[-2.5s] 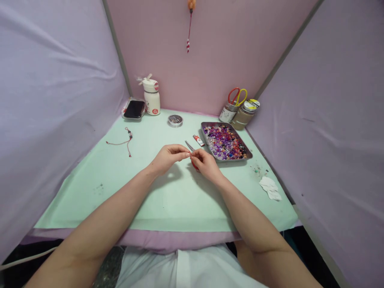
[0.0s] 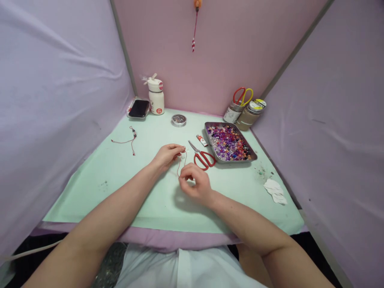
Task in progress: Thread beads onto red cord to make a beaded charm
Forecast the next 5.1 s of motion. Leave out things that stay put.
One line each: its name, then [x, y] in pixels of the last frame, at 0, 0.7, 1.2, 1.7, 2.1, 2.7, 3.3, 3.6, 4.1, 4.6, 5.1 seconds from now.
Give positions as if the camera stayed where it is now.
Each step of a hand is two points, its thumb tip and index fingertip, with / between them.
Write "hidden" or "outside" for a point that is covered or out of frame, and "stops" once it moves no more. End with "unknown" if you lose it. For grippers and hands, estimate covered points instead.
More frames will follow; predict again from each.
red cord with beads being knotted: [184, 154] [187, 153] [190, 155] [191, 158] [192, 164] [195, 165] [192, 153] [193, 155] [193, 153] [189, 150] [189, 153]
left hand: [188, 148]/[184, 149] [189, 150]/[188, 151] [191, 154]/[192, 155] [192, 157]/[193, 159] [195, 163]/[195, 164] [196, 166]/[197, 167] [193, 154]/[193, 152] [194, 156]/[194, 154] [193, 154]/[195, 153] [189, 149]/[190, 148] [190, 151]/[189, 151]
right hand: [182, 179]/[183, 182] [193, 159]/[195, 162] [190, 155]/[192, 152] [194, 152]/[196, 152] [223, 138]/[224, 138] [218, 139]/[220, 141] [204, 149]/[203, 144] [198, 148]/[197, 149] [194, 153]/[194, 156] stops

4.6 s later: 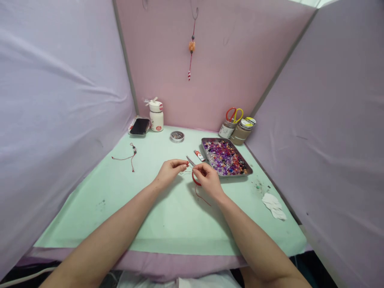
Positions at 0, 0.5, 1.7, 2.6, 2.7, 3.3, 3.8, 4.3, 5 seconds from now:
red cord with beads being knotted: [188, 166] [188, 169] [190, 171] [188, 171] [187, 170] [190, 173] stops
left hand: [188, 166]/[189, 164] [189, 167]/[188, 167] [191, 171]/[190, 172] [190, 170]/[188, 172] [188, 168]/[186, 170] [187, 174]/[189, 176] [189, 171]/[191, 173] stops
right hand: [194, 169]/[194, 172] [193, 170]/[195, 173] [203, 166]/[202, 168] [191, 173]/[190, 176] [190, 175]/[189, 177] [193, 171]/[190, 173] [191, 171]/[192, 176] [192, 174]/[194, 178] [195, 170]/[195, 172]

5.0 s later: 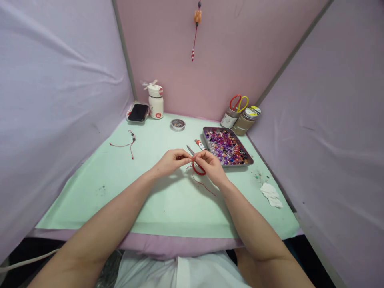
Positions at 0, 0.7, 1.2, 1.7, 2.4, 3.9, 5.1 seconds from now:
red cord with beads being knotted: [192, 161] [191, 159] [187, 163] [184, 163] [184, 159] [190, 160] [192, 160]
left hand: [192, 160]/[192, 161] [192, 158]/[192, 158] [191, 158]/[190, 160] [190, 158]/[190, 158] [186, 153]/[185, 154] [190, 156]/[192, 157] [192, 158]/[194, 160]
right hand: [195, 159]/[196, 160] [202, 159]/[197, 156] [190, 167]/[182, 164] [183, 174]/[181, 175] [191, 176]/[191, 182] [191, 167]/[199, 173] [193, 157]/[195, 166]

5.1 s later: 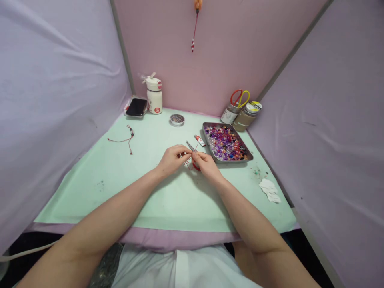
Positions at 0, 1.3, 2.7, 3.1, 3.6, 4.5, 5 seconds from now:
left hand: [191, 154]/[194, 156] [196, 161]/[196, 162] [191, 152]/[191, 152] [193, 153]/[193, 153] [193, 153]/[194, 155] [189, 149]/[189, 149] [189, 150]/[188, 151]
right hand: [192, 152]/[194, 162] [222, 140]/[222, 142] [204, 149]/[204, 143] [195, 150]/[195, 152] [195, 154]/[195, 153] stops

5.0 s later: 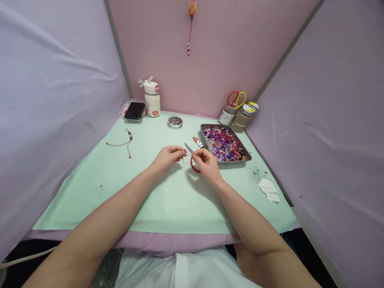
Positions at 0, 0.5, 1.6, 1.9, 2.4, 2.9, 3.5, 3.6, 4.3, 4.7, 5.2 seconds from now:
left hand: [187, 152]/[187, 153] [191, 156]/[190, 158] [188, 155]/[187, 157] [188, 157]/[187, 159] [184, 149]/[186, 156] [188, 156]/[185, 159] [186, 154]/[184, 156] [184, 155]/[183, 157] [186, 159]/[188, 162] stops
right hand: [194, 155]/[194, 156] [192, 157]/[191, 156] [199, 152]/[199, 155] [196, 152]/[198, 154] [197, 153]/[198, 155] [196, 154]/[196, 154] [188, 159]/[189, 163] [189, 159]/[189, 162] [189, 158]/[190, 160] [188, 159]/[191, 161] [188, 161]/[191, 164]

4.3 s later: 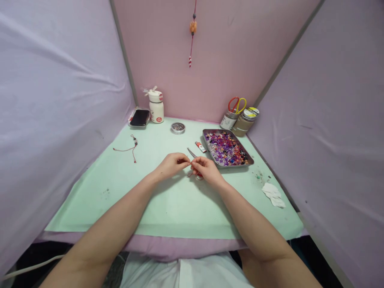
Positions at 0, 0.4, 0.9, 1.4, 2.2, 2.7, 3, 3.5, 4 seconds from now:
left hand: [189, 163]/[191, 166] [190, 162]/[192, 164] [192, 163]/[193, 165] [193, 165]/[194, 167] [193, 164]/[192, 167] [189, 160]/[189, 161] [190, 160]/[189, 161] [192, 162]/[190, 164] [188, 157]/[187, 159]
right hand: [191, 162]/[193, 165] [191, 163]/[193, 165] [191, 165]/[194, 168] [192, 168]/[195, 169] [193, 161]/[194, 164] [197, 160]/[196, 160] [196, 164]/[194, 160] [190, 169]/[183, 170] [182, 182]/[179, 185]

